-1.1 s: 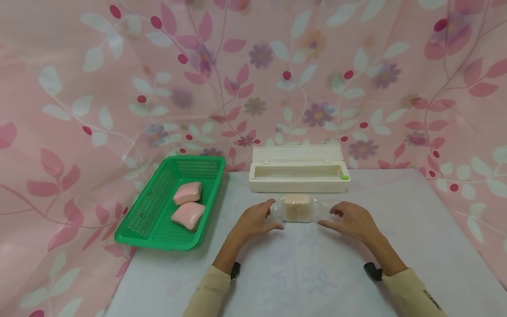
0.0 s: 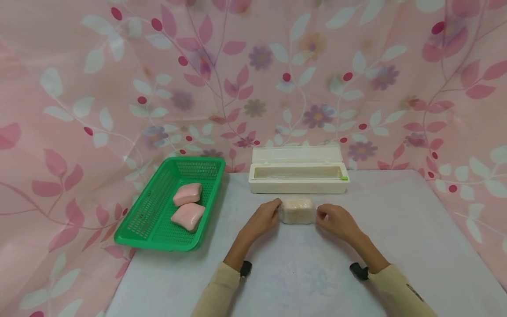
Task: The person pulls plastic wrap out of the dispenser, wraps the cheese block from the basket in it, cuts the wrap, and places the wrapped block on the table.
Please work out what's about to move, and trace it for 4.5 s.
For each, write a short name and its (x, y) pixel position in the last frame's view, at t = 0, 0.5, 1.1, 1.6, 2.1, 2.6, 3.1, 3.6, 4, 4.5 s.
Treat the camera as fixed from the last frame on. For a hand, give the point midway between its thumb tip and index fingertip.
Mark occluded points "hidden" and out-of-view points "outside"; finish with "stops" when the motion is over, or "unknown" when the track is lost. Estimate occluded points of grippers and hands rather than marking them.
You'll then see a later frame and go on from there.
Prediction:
pale cheese block in plastic wrap: (298, 210) (300, 212) (297, 236) (298, 244) stops
left hand: (278, 210) (284, 206) (298, 210) (300, 220) (287, 247) (290, 274) (292, 274) (293, 260) (290, 251) (288, 247)
right hand: (320, 221) (312, 225) (302, 269) (296, 273) (309, 264) (302, 271) (300, 273) (298, 264) (298, 252) (293, 250)

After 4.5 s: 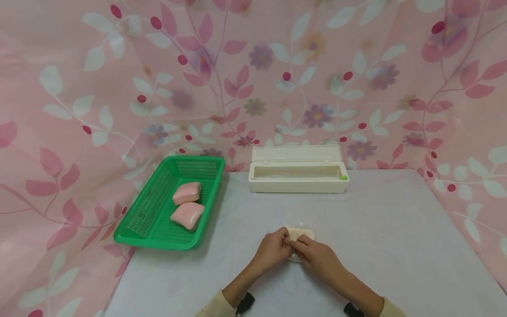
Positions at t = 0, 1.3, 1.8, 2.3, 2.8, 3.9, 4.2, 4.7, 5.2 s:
left hand: (287, 247) (297, 253) (304, 251) (290, 247) (289, 245) (289, 256) (289, 256) (285, 257) (291, 247)
right hand: (292, 250) (307, 248) (318, 239) (323, 242) (323, 241) (304, 262) (298, 263) (299, 258) (301, 248)

